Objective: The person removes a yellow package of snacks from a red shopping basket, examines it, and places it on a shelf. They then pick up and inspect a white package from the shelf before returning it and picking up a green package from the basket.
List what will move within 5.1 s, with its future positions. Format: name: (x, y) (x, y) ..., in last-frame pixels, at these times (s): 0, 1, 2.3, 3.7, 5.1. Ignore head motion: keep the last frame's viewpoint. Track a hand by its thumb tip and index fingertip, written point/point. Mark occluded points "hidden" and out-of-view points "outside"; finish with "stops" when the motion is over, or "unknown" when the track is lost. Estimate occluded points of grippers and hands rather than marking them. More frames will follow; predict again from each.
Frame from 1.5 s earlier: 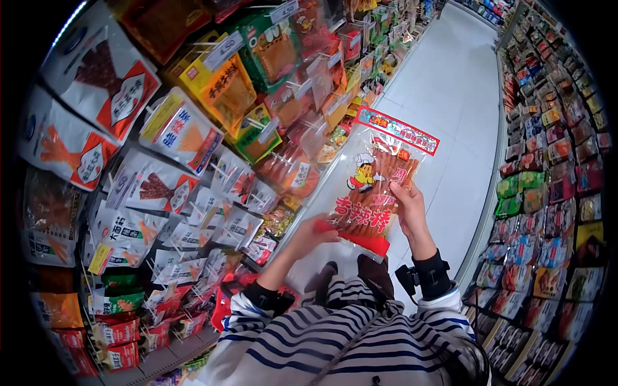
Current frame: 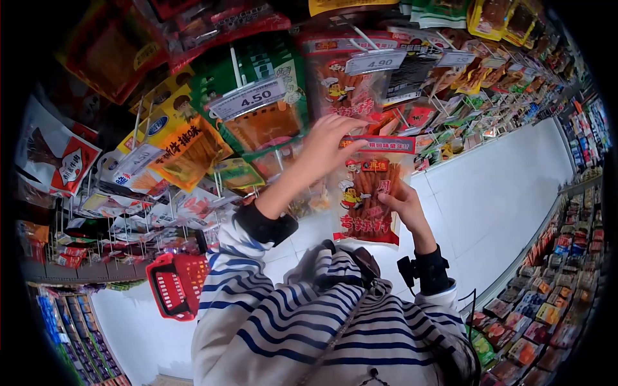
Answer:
red and clear spicy stick snack packet: (372, 190) (396, 133) (385, 130) (373, 126) (359, 103)
left hand: (360, 144)/(363, 125) (335, 52)/(342, 34) (336, 21)/(331, 18) (344, 40)/(337, 33) (357, 59)/(355, 51)
right hand: (382, 195)/(381, 183) (413, 134)/(411, 126) (414, 128)/(405, 117) (401, 123)/(391, 115) (389, 101)/(378, 92)

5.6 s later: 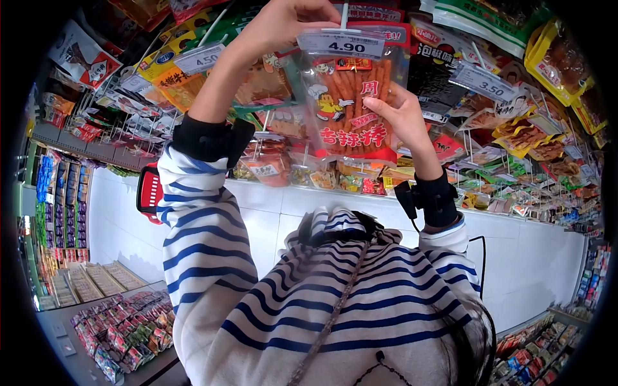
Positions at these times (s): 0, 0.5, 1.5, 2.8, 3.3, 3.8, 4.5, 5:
red and clear spicy stick snack packet: (353, 95) (356, 95) (352, 77) (342, 75) stops
left hand: (341, 30)/(339, 26) (345, 26)/(338, 27) (334, 16)/(335, 14) (259, 100)/(259, 85) (263, 157)/(257, 146) (192, 213)/(186, 205) (155, 282)/(150, 277) (125, 260)/(123, 256)
right hand: (368, 101)/(366, 88) (375, 98)/(372, 86) (365, 81)/(366, 69) (408, 118)/(398, 113) (333, 143)/(326, 147) (252, 174)/(249, 180) (161, 224)/(164, 229) (129, 215)/(131, 219)

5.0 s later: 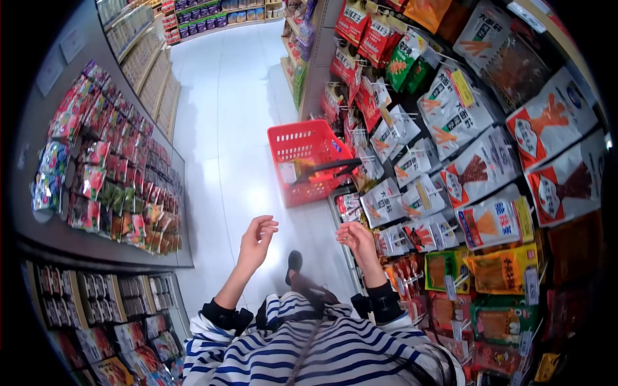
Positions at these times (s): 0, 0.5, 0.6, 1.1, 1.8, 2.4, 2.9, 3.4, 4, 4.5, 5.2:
left hand: (271, 231)/(272, 219) (260, 165)/(262, 158) (251, 151)/(253, 145) (217, 118)/(221, 113) (256, 102)/(263, 98) (290, 94)/(296, 94) (290, 88)/(293, 90) (286, 103)/(289, 104) (292, 137)/(292, 139) (297, 170)/(299, 171) (306, 187)/(309, 189)
right hand: (353, 227)/(344, 227) (324, 161)/(316, 163) (311, 150)/(304, 153) (268, 124)/(263, 125) (305, 118)/(301, 117) (323, 130)/(320, 128) (311, 122)/(309, 121) (298, 131)/(296, 131) (307, 150)/(305, 149) (319, 164)/(317, 163) (321, 169)/(320, 168)

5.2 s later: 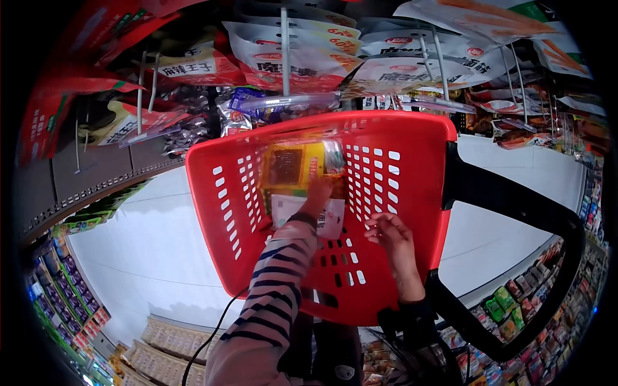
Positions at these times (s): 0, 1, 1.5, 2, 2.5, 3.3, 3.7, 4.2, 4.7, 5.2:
yellow and green snack packet: (293, 192) (287, 274) hidden hidden hidden hidden hidden hidden hidden hidden
left hand: (331, 184)/(335, 177) (265, 297)/(274, 290) unknown
right hand: (385, 220)/(375, 217) outside unknown

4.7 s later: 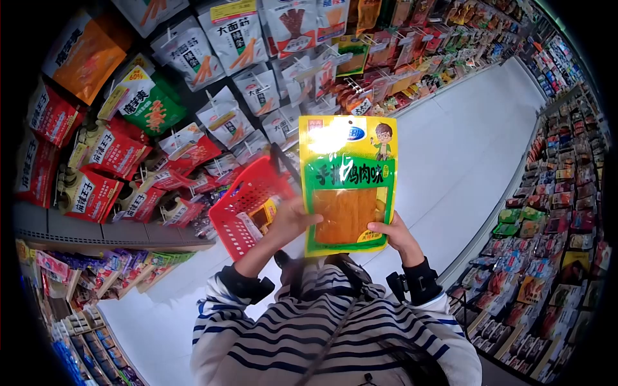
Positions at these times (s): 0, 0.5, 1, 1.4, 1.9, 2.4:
yellow and green snack packet: (348, 185) (416, 157) (484, 98) (465, 85) (451, 66) (450, 56)
left hand: (321, 220)/(325, 202) (396, 183)/(398, 169) (458, 128)/(466, 116) (446, 87)/(447, 71) (439, 84)/(436, 77) (451, 72)/(447, 66)
right hand: (369, 226)/(366, 202) (432, 195)/(436, 175) (461, 120)/(465, 109) (476, 97)/(468, 94) (466, 74)/(456, 72) (462, 60)/(453, 60)

